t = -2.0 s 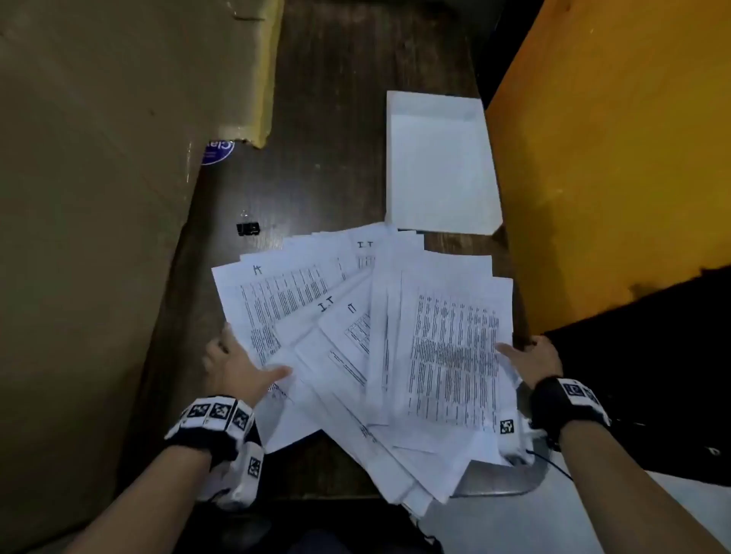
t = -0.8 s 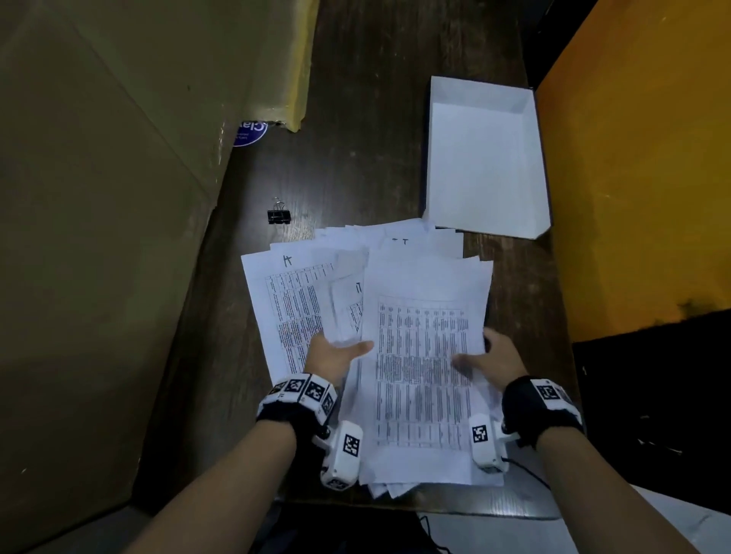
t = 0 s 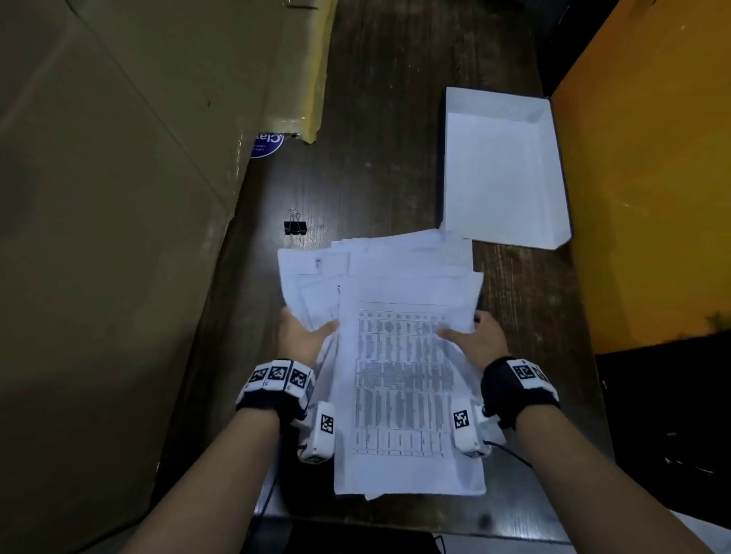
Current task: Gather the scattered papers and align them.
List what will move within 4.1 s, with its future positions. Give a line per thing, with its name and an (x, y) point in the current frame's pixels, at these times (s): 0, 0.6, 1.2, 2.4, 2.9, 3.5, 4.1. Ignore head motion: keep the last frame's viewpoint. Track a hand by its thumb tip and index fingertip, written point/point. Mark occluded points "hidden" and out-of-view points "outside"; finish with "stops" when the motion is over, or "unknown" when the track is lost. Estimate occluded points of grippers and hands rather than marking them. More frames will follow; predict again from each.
stack of printed papers: (394, 363) (407, 367) (462, 136) (473, 215) (462, 219) (469, 239) (490, 246)
left hand: (341, 320)/(300, 310) (386, 313)/(347, 306) (405, 169)/(396, 124) (430, 167)/(413, 141) (428, 186)/(424, 140) (425, 225)/(421, 196) (426, 216)/(435, 221)
right hand: (437, 329)/(462, 320) (429, 317)/(440, 317) (495, 160)/(508, 157) (535, 200)/(571, 171) (503, 219)/(523, 207) (506, 255)/(517, 237) (587, 219)/(607, 175)

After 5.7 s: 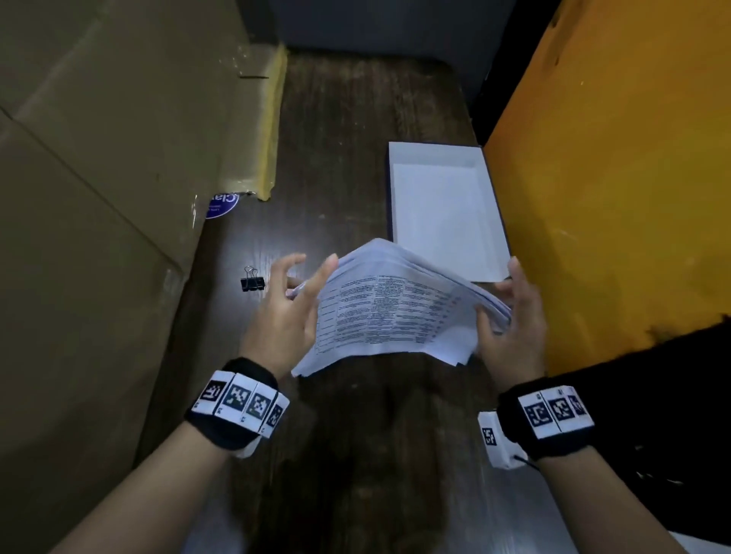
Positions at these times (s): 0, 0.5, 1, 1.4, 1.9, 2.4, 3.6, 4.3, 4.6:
stack of printed papers: (388, 305) (386, 302) (400, 314) (389, 327) (402, 329) (391, 317) (390, 310) (390, 321) (396, 345)
left hand: (316, 307)/(330, 258) (309, 298)/(296, 235) (326, 301)/(330, 304) (314, 325)/(316, 319) (401, 325)/(400, 233) (360, 282)/(354, 283) (358, 317)/(339, 294) (347, 342)/(342, 343) (344, 359)/(349, 346)
right hand: (479, 309)/(517, 259) (485, 311)/(478, 275) (474, 309)/(481, 311) (471, 347)/(470, 333) (479, 317)/(474, 325) (456, 317)/(461, 310) (479, 301)/(477, 292) (456, 298)/(438, 303) (452, 306)/(441, 292)

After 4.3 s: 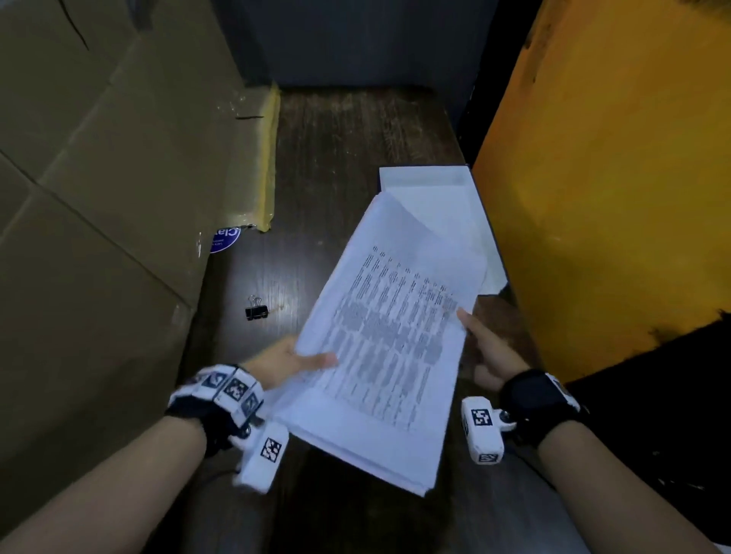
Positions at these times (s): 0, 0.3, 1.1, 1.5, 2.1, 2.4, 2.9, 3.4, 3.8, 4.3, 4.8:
stack of printed papers: (386, 340) (393, 364) (385, 344) (388, 362) (399, 300) (393, 296) (386, 297) (390, 297) (390, 298) (388, 300) (373, 311)
left hand: (345, 364)/(341, 365) (342, 381)/(349, 368) (346, 293)/(349, 278) (362, 307)/(359, 290) (382, 277)/(387, 225) (364, 264)/(354, 244) (344, 253)/(334, 232) (364, 265)/(360, 232) (370, 266)/(355, 258) (356, 273)/(353, 256) (335, 278)/(327, 261)
right hand: (448, 314)/(434, 320) (444, 323)/(434, 309) (432, 319)/(423, 314) (420, 328)/(434, 327) (415, 288)/(428, 232) (428, 271)/(434, 252) (437, 270)/(442, 234) (428, 274)/(429, 244) (430, 270)/(434, 258) (429, 268)/(427, 263) (411, 269)/(406, 252)

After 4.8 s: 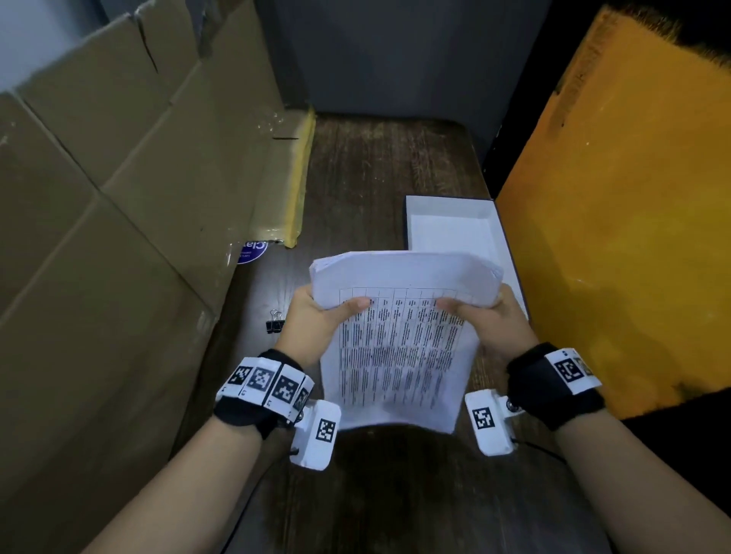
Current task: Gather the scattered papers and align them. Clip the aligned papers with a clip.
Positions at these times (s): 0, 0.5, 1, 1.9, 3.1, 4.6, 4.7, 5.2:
stack of printed papers: (400, 339) (323, 445) (291, 444) (365, 424) (397, 438) (383, 419) (382, 419) (380, 382)
black binder clip: (275, 326) (275, 326) (271, 330) (373, 304) (369, 326) (372, 315) (372, 314) (354, 288)
left hand: (366, 303)/(361, 286) (284, 379)/(281, 376) (246, 385)/(247, 386) (344, 348)/(343, 342) (369, 357)/(368, 346) (359, 346)/(364, 328) (359, 344)/(357, 322) (341, 316)/(351, 314)
right hand: (440, 302)/(437, 284) (342, 371)/(349, 354) (268, 319)/(276, 315) (382, 305)/(378, 293) (365, 322)/(367, 302) (366, 334)/(360, 315) (364, 333)/(365, 317) (455, 310)/(472, 289)

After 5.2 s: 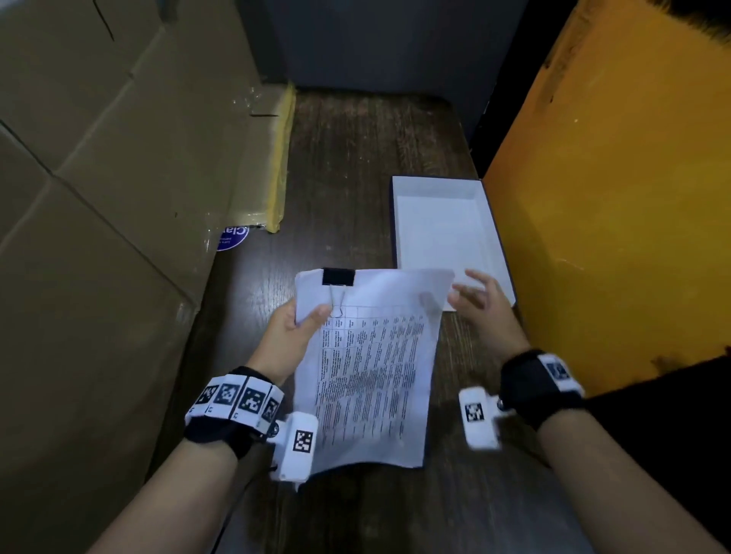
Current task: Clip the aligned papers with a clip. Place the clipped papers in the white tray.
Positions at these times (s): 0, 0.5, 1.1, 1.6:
stack of printed papers: (368, 371) (375, 340) (453, 259) (447, 251)
black binder clip: (338, 276) (332, 230) (428, 176) (426, 194)
left hand: (326, 305)/(337, 303) (323, 258)/(333, 258) (401, 296)/(413, 279) (416, 276)/(403, 255)
right hand: (443, 296)/(459, 274) (420, 382)/(414, 372) (489, 300)/(493, 284) (485, 289)/(481, 269)

